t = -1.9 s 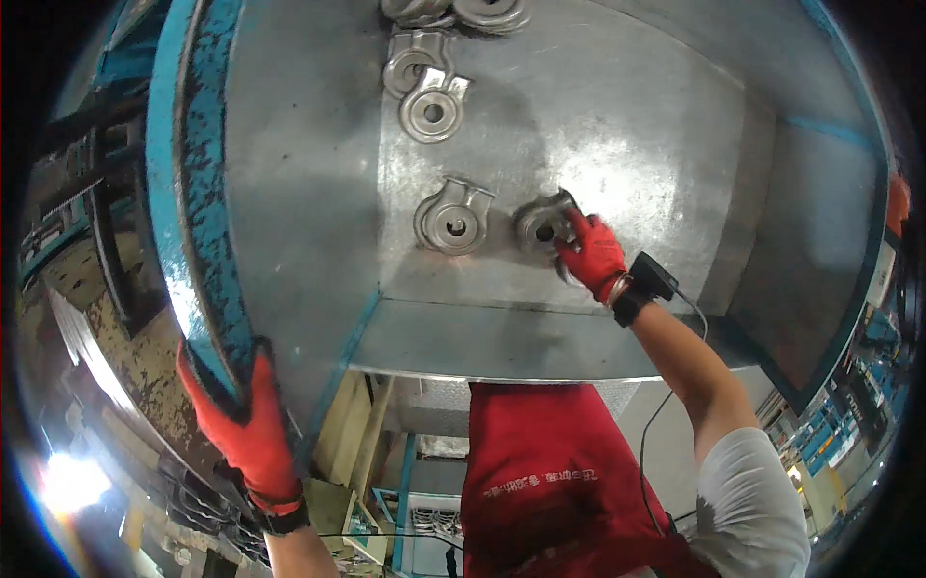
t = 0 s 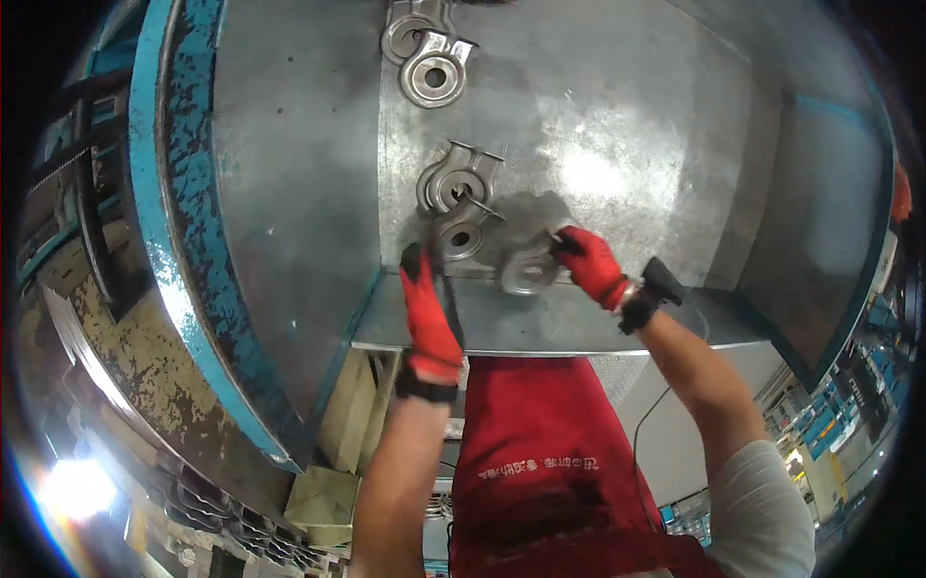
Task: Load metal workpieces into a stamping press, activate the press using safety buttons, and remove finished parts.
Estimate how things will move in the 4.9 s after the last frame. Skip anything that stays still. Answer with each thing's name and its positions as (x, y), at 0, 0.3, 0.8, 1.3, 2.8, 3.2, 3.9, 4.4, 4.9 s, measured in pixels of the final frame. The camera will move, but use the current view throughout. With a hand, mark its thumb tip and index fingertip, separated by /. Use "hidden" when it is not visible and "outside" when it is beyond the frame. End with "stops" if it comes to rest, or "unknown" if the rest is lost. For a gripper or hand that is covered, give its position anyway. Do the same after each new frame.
stamped steel ring bracket: (531, 267) (476, 241) (475, 252) (454, 209) (555, 423) (519, 561) (334, 573) (295, 541) (298, 553)
left hand: (428, 265)/(421, 242) (424, 215)/(452, 210) (426, 220)/(454, 213) (421, 193)/(452, 190) (560, 446)/(482, 389) outside/(413, 557) (364, 573)/(352, 560) (303, 525)/(296, 513) (339, 557)/(331, 553)
right hand: (562, 252)/(559, 239) (500, 227)/(504, 203) (498, 231)/(504, 211) (460, 178)/(465, 134) (613, 372)/(588, 334) (598, 427)/(582, 418) (359, 567)/(341, 556) (307, 546)/(313, 552) (333, 556)/(324, 545)

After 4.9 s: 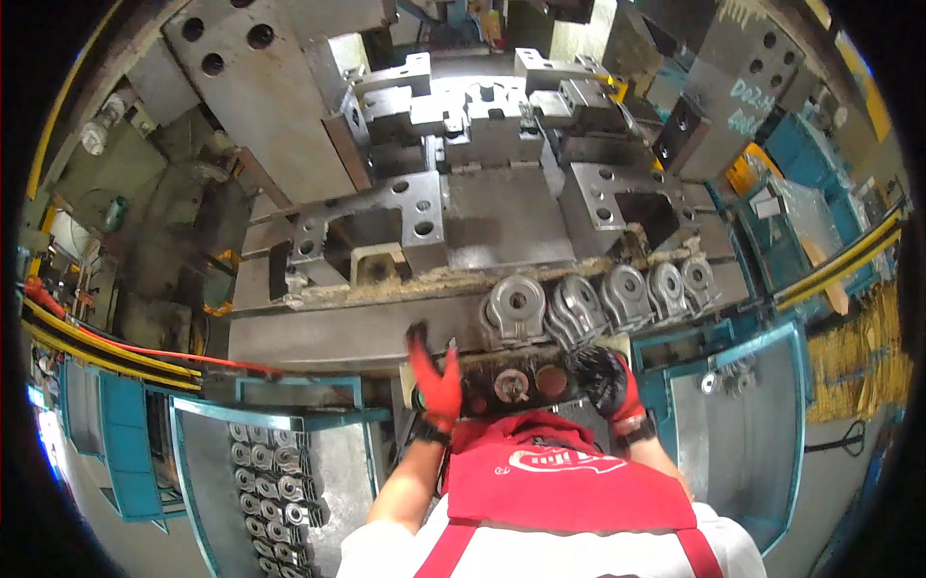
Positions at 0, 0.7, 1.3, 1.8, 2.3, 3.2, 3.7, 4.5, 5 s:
left hand: (454, 349)/(421, 329) (439, 332)/(432, 329) (403, 360)/(405, 358) (402, 369)/(395, 368) (407, 371)/(398, 369) (415, 377)/(404, 373) (422, 381)/(411, 375) (440, 367)/(420, 352) (469, 350)/(444, 328)
right hand: (596, 367)/(588, 356) (624, 358)/(617, 367) (624, 374)/(623, 378) (534, 341)/(566, 300) (510, 341)/(535, 285) (484, 95)/(518, 73) (486, 102)/(497, 99) (605, 373)/(631, 368) (585, 370)/(614, 365)

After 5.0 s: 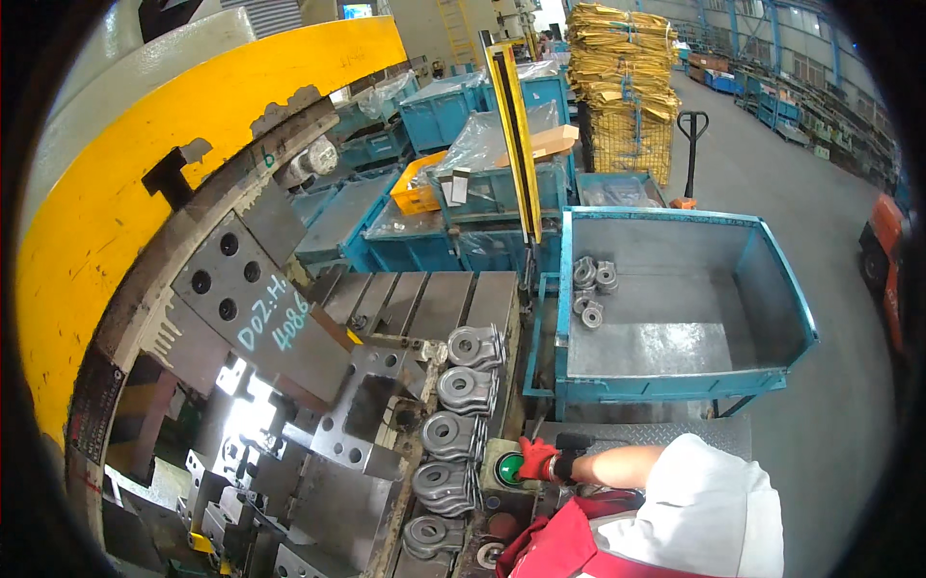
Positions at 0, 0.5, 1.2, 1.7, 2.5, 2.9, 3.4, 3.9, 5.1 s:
stamped steel ring bracket: hidden hidden (231, 450) (230, 458) (323, 542) outside outside stops
stamped steel ring bracket: (427, 535) (427, 535) (427, 535) (427, 535) (426, 519) (425, 511) (401, 525) (376, 544) hidden
left hand: (452, 569)/(426, 577) outside outside (253, 454)/(217, 469) (367, 552)/(296, 561) outside outside (430, 572)/(408, 571) outside
right hand: (513, 478)/(522, 445) (530, 470)/(530, 425) (532, 464)/(531, 420) (539, 463)/(544, 429) (457, 542)/(430, 517) (441, 527)/(422, 502) (411, 543)/(408, 531) (398, 573)/(365, 526) (246, 455)/(241, 435)

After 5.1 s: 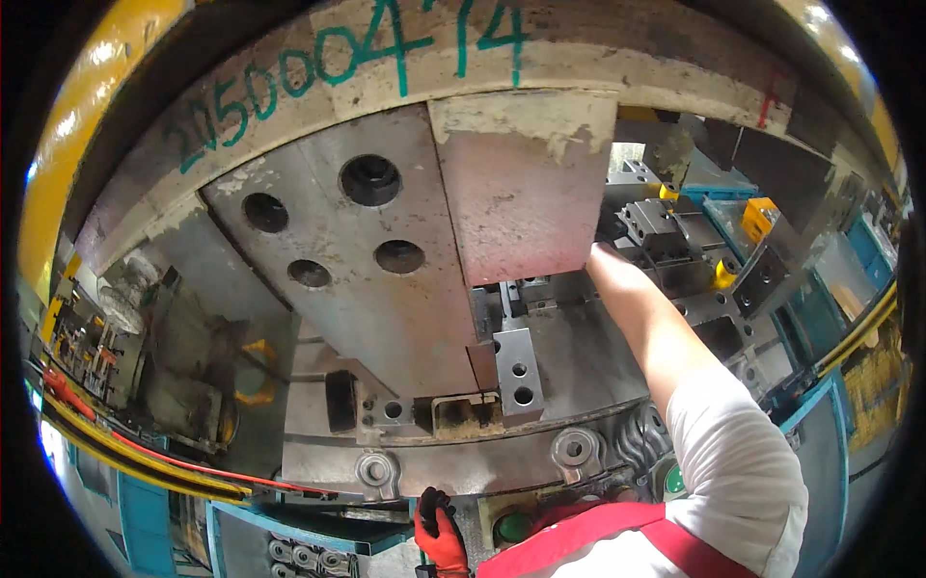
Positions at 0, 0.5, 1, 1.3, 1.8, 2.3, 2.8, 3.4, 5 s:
stamped steel ring bracket: hidden (560, 219) (560, 219) (560, 219) (560, 219) (560, 219) (560, 219) (544, 193) (376, 464)
stamped steel ring bracket: (576, 449) (576, 449) (576, 449) (576, 449) (576, 449) (576, 449) (576, 449) (576, 449) (576, 310)
left hand: (441, 506)/(429, 489) (447, 518)/(432, 507) (504, 527)/(482, 517) (512, 525)/(485, 516) (500, 525)/(475, 519) (511, 528)/(478, 509) (587, 264)/(542, 231) (575, 220)/(518, 184) (401, 482)/(346, 454)
right hand: (536, 227)/(547, 212) (546, 371)/(568, 309) (667, 475)/(692, 459) (664, 477)/(687, 454) (659, 476)/(685, 454) (654, 480)/(684, 458) (657, 481)/(683, 464) (697, 473)/(706, 459) (581, 352)/(605, 272)

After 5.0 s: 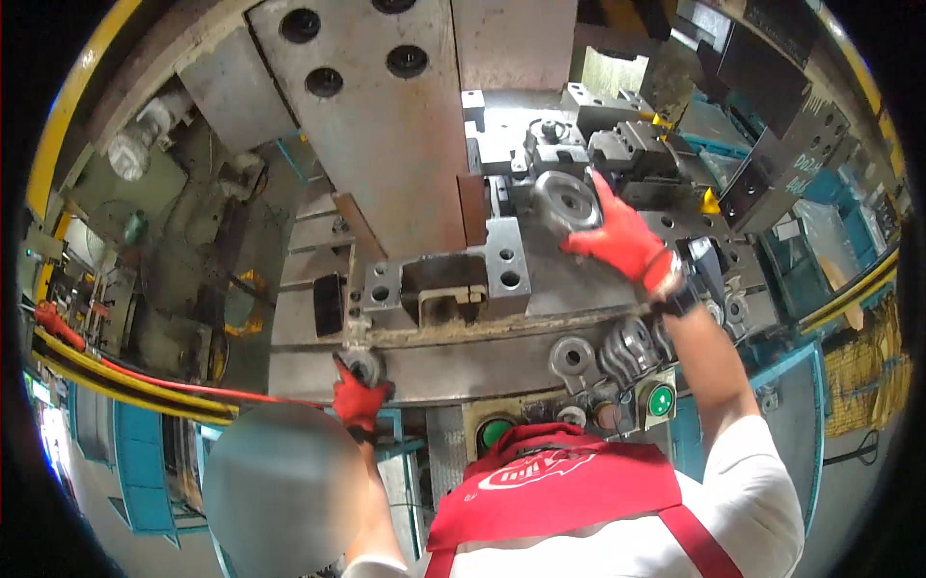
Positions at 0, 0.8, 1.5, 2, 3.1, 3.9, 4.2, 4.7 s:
stamped steel ring bracket: (566, 202) (535, 140) (544, 131) (551, 125) (551, 125) (545, 118) (588, 168) (424, 408)
left hand: (386, 389)/(332, 360) (386, 449)/(349, 454) (508, 430)/(474, 424) (496, 435)/(467, 425) (563, 350)/(538, 314) (567, 134)/(511, 101) (605, 216)/(552, 150) (452, 433)/(384, 406)
right hand: (570, 244)/(595, 175) (524, 154)/(550, 134) (652, 366)/(665, 354) (650, 392)/(671, 378) (646, 402)/(668, 392) (649, 410)/(671, 399) (655, 382)/(658, 366) (554, 393)/(567, 342)

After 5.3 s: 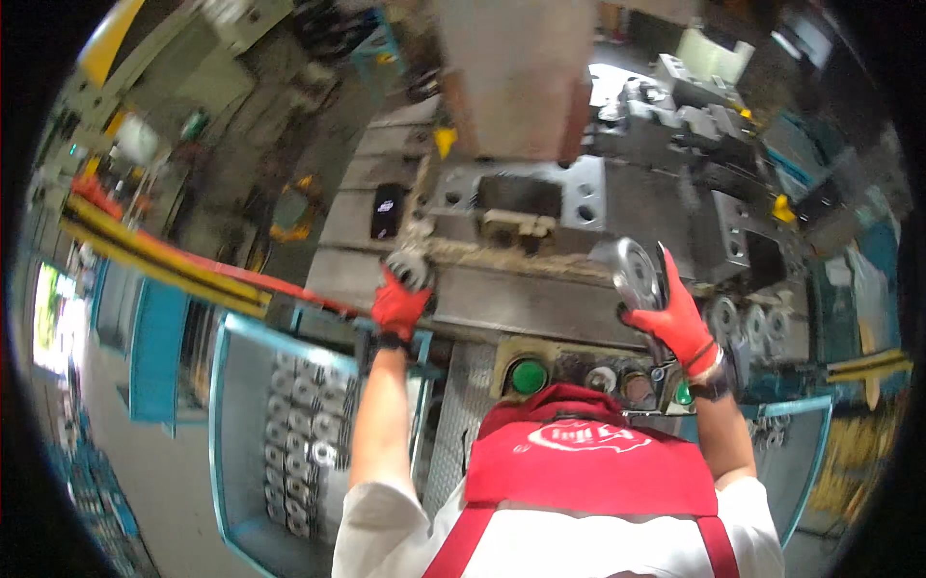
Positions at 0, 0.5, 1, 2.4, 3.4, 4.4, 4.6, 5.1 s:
stamped steel ring bracket: (635, 275) (640, 93) hidden hidden hidden (624, 82) (640, 86) (624, 48)
left hand: (426, 294)/(375, 267) (396, 343)/(354, 334) (409, 366)/(371, 359) (530, 361)/(509, 343) (499, 364)/(475, 348) (648, 102)/(602, 60) (648, 98)/(604, 54) (652, 75)/(592, 43)
right hand: (628, 313)/(660, 244) (632, 101)/(671, 69) (613, 99)/(636, 90) (656, 379)/(688, 389) (656, 380)/(687, 388) (655, 393)/(690, 389) (663, 397)/(693, 391) (675, 354)/(704, 334)

